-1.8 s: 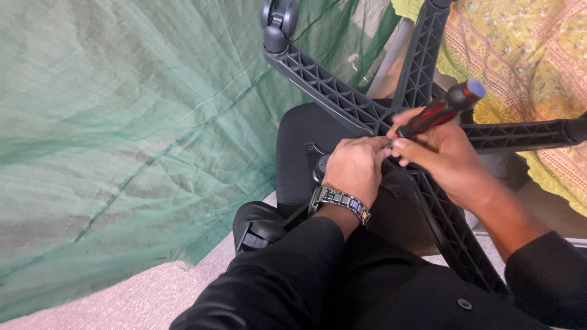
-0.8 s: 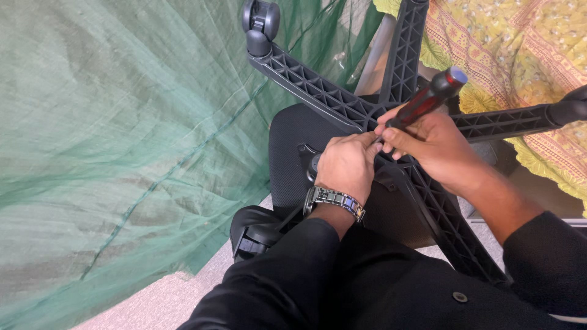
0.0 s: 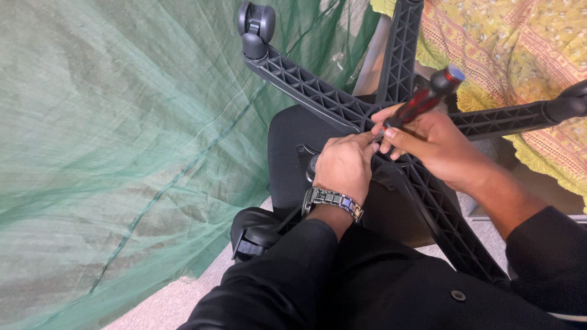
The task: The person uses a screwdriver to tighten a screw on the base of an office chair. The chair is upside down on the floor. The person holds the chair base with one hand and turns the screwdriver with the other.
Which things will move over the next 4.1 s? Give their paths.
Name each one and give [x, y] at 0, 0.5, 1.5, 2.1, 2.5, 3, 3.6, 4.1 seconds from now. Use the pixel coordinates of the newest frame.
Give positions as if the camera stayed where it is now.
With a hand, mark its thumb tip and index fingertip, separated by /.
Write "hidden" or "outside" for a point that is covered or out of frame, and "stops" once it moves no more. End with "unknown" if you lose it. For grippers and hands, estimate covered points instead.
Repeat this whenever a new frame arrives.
red and black screwdriver: [418, 103] [419, 105] [423, 104] [424, 104] [429, 101] [462, 99] [438, 139] [419, 143]
black office chair with wheeled base: [386, 125] [386, 124] [387, 122] [390, 124] [391, 121] [390, 126] [396, 120] [390, 112]
left hand: [375, 143]/[373, 134] [376, 145]/[373, 134] [376, 145]/[374, 137] [376, 145]/[375, 134] [376, 148]/[376, 129] [363, 175]/[346, 143] [352, 206]/[328, 151] [352, 194]/[348, 159]
right hand: [387, 135]/[376, 124] [384, 134]/[376, 127] [374, 131]/[379, 127] [388, 136]/[379, 122] [385, 127]/[388, 123] [418, 111]/[415, 113] [395, 151]/[395, 139] [384, 155]/[381, 146]

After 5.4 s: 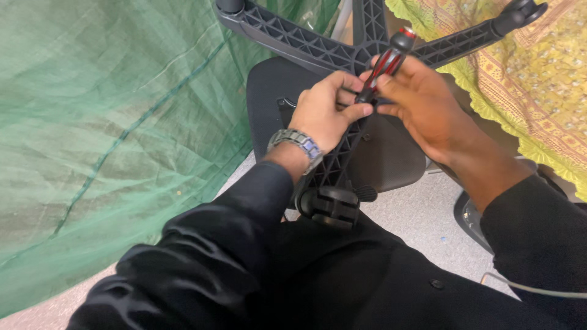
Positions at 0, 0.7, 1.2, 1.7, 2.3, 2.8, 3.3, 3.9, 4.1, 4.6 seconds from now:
red and black screwdriver: [382, 70] [382, 69] [373, 75] [365, 82] [372, 82] [371, 88] [373, 86] [367, 80] [374, 84] [363, 81]
black office chair with wheeled base: [372, 62] [377, 64] [376, 58] [373, 49] [366, 54] [367, 55] [370, 57] stops
left hand: [371, 111]/[362, 87] [382, 108]/[367, 96] [372, 112]/[361, 101] [369, 120]/[355, 112] [366, 116]/[356, 109] [371, 118]/[363, 110] [373, 121]/[359, 111] [367, 114]/[362, 107] [370, 117]/[355, 102] [365, 119]/[356, 100]
right hand: [383, 81]/[375, 67] [370, 73]/[371, 62] [376, 85]/[368, 57] [364, 95]/[351, 77] [373, 89]/[361, 67] [374, 95]/[364, 76] [365, 92]/[368, 74] [373, 93]/[361, 72] [363, 92]/[367, 72] [370, 91]/[354, 68]

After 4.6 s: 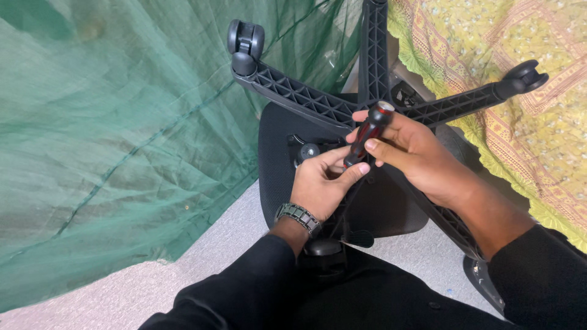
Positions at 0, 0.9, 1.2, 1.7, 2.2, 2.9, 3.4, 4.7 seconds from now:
red and black screwdriver: [366, 138] [366, 134] [365, 134] [365, 134] [371, 137] [376, 137] [378, 139] [380, 141]
right hand: [371, 148]/[358, 123] [363, 146]/[354, 125] [369, 149]/[359, 122] [370, 147]/[359, 124] [363, 147]/[361, 133] [374, 142]/[366, 127] [367, 142]/[366, 132] [369, 140]/[369, 135]

